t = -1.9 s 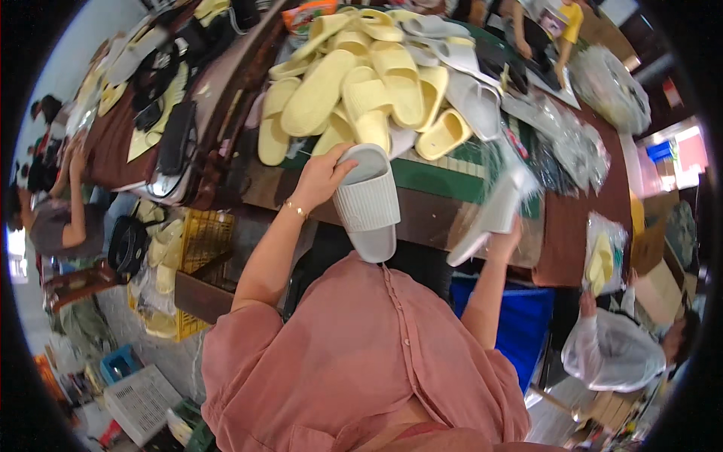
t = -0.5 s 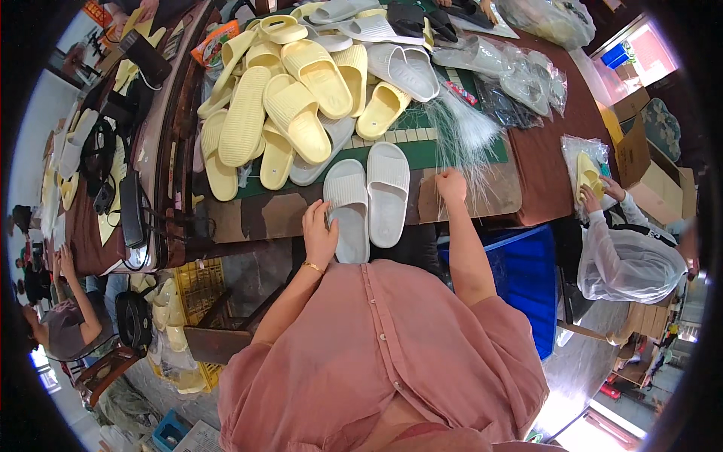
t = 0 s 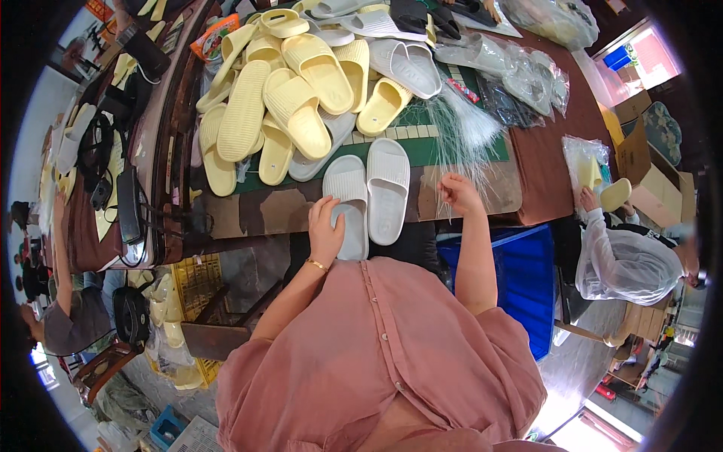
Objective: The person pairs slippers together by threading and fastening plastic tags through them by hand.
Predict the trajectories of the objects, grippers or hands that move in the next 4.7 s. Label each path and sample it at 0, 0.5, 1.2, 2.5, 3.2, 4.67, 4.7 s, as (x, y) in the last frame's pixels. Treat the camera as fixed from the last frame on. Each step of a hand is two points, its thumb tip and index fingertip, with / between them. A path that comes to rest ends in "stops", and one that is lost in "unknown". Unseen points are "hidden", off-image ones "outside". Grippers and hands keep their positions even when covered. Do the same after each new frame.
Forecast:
thin clear plastic tag: (442, 192) (444, 215) (375, 212) (372, 234) (372, 256) (368, 186) (369, 185)
left hand: (340, 215)/(337, 201) (354, 218)/(353, 203) (359, 224)/(365, 221) (359, 244)/(361, 246) (359, 240)/(358, 251) (323, 172)/(319, 178) (324, 170)/(319, 177)
right hand: (442, 179)/(443, 183) (456, 217)/(457, 217) (392, 203)/(386, 195) (390, 221)/(381, 220) (383, 254)/(384, 261) (400, 196)/(399, 192) (402, 195)/(400, 192)

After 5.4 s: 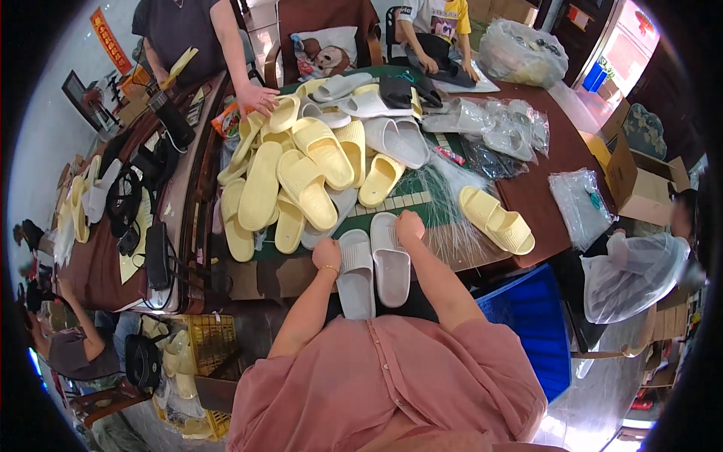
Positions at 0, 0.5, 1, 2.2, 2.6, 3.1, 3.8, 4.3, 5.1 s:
gray ribbed slipper: (390, 260) (390, 271) (390, 273) (391, 274) (392, 274) (391, 275) (392, 274) (392, 273) (392, 265)
left hand: (336, 240)/(332, 245) (357, 235)/(357, 235) (364, 240)/(364, 237) (366, 242)/(365, 240) (365, 241)/(363, 240) (364, 243)/(363, 242) (365, 240)/(364, 237) (369, 244)/(366, 242) (372, 277)/(365, 276)
right hand: (401, 219)/(401, 220) (374, 230)/(374, 227) (374, 235)/(373, 231) (372, 238)/(371, 237) (371, 239)/(371, 237) (370, 241)/(371, 241) (373, 234)/(372, 232) (372, 239)/(374, 240) (412, 232)/(412, 229)

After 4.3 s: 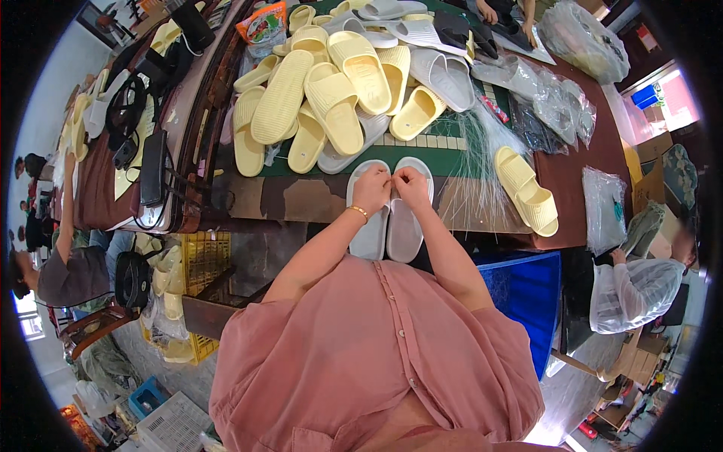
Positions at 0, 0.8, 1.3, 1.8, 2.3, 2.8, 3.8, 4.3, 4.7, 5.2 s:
gray ribbed slipper: (369, 220) (369, 199) (359, 190) (270, 48) (258, 71) stops
gray ribbed slipper: (407, 217) (410, 209) (406, 201) (320, 46) (293, 48) stops
yellow ribbed slipper: (516, 176) (516, 176) (516, 176) (516, 176) (517, 175) (534, 142) (340, 191) (376, 203) (379, 211) (378, 210)
yellow ribbed slipper: (537, 208) (537, 208) (537, 208) (537, 208) (535, 201) (545, 186) (451, 208) (418, 209) (413, 207) (415, 202)
left hand: (391, 182)/(388, 179) (387, 218)/(379, 214) (387, 208)/(374, 213) (315, 56)/(295, 43) (367, 244)/(367, 236) (376, 234)/(375, 221) (307, 163)/(302, 152) (378, 201)/(365, 171) (377, 215)/(370, 187) (380, 202)/(364, 170)
right hand: (394, 177)/(396, 178) (438, 179)/(439, 176) (444, 183)/(443, 182) (447, 181)/(446, 177) (539, 202)/(559, 219) (555, 208)/(555, 200) (486, 193)/(483, 185) (412, 200)/(425, 178) (403, 199)/(430, 181) (402, 196)/(424, 170)

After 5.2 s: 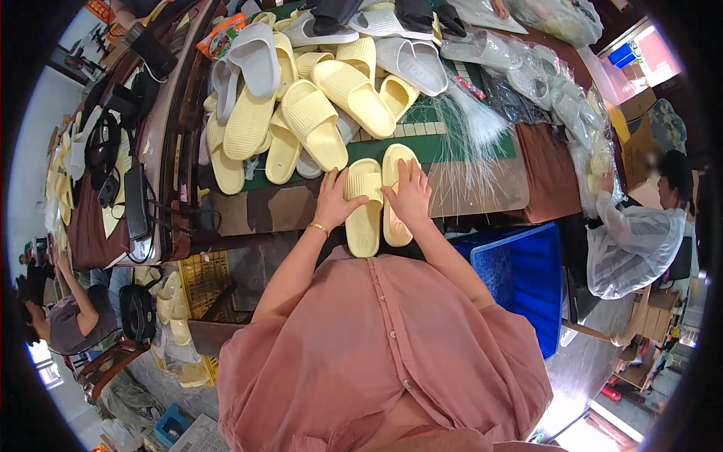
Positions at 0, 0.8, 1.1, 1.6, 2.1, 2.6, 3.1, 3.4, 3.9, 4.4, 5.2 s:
thin clear plastic tag: hidden (430, 170) (439, 170) (388, 210) (551, 165) (463, 203) (521, 182) (466, 214) (384, 237) (381, 208) (362, 233)
left hand: (365, 199)/(344, 169) (350, 219)/(346, 205) (352, 217)/(351, 206) (380, 201)/(392, 207) (383, 209)/(389, 212) (397, 212)/(405, 215) unknown
right hand: (386, 189)/(404, 160) (434, 168)/(433, 166) (440, 159)/(441, 159) (398, 213)/(398, 215) (556, 163)/(554, 164) (467, 176)/(468, 177) (525, 184)/(518, 188) (474, 186)/(474, 186) (399, 222)/(400, 225) (398, 195)/(398, 187) (378, 238)/(373, 227)

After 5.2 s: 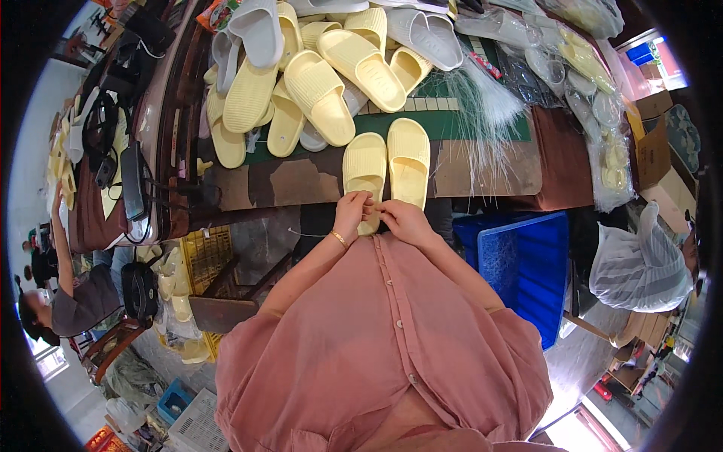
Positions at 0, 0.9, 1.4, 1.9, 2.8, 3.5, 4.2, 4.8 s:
thin clear plastic tag: (367, 210) (373, 213) (392, 211) (398, 213) (382, 181) (374, 182) (385, 170) (392, 160)
left hand: (365, 192)/(371, 196) (363, 195)/(369, 198) (374, 197)/(379, 200) (379, 201)/(383, 205) (361, 160)/(353, 147) (354, 151)/(347, 150) (359, 145)/(356, 145) (360, 149)/(356, 150)
right hand: (383, 216)/(379, 205) (382, 220)/(382, 219) (412, 219)/(413, 220) (415, 220)/(417, 221) (392, 183)/(396, 187) (387, 193)/(392, 195) (401, 187)/(401, 178) (424, 164)/(433, 151)

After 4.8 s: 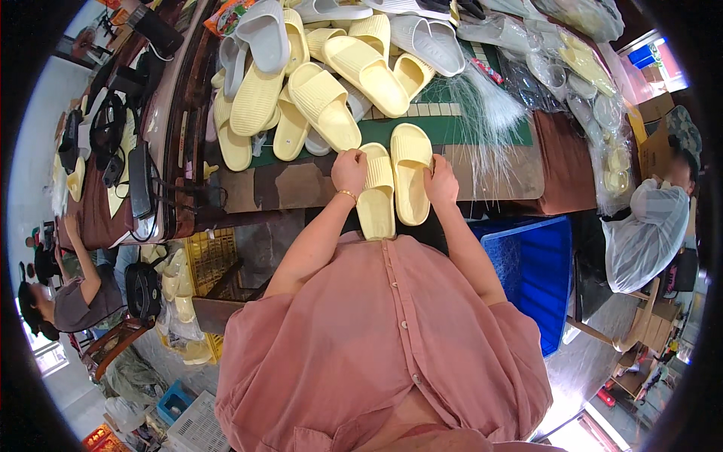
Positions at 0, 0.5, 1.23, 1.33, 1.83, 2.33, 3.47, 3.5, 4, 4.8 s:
yellow ribbed slipper: (411, 174) (412, 187) (413, 182) (412, 182) (415, 182) (416, 179) (413, 190) stops
thin clear plastic tag: (395, 165) (396, 174) (384, 146) (386, 145) hidden hidden (384, 140) stops
left hand: (364, 154)/(360, 155) (362, 156)/(360, 157) (381, 149)/(378, 148) (385, 148)/(382, 148) (405, 149)/(405, 149) (397, 150)/(393, 148) (376, 144)/(376, 142) stops
right hand: (427, 169)/(437, 156) (431, 191)/(438, 179) (402, 194)/(404, 179) (400, 195)/(403, 178) (399, 195)/(400, 178) (411, 194)/(409, 186) (390, 145)/(399, 145) (390, 145)/(399, 145) (391, 139)/(393, 134) (389, 144)/(388, 140)

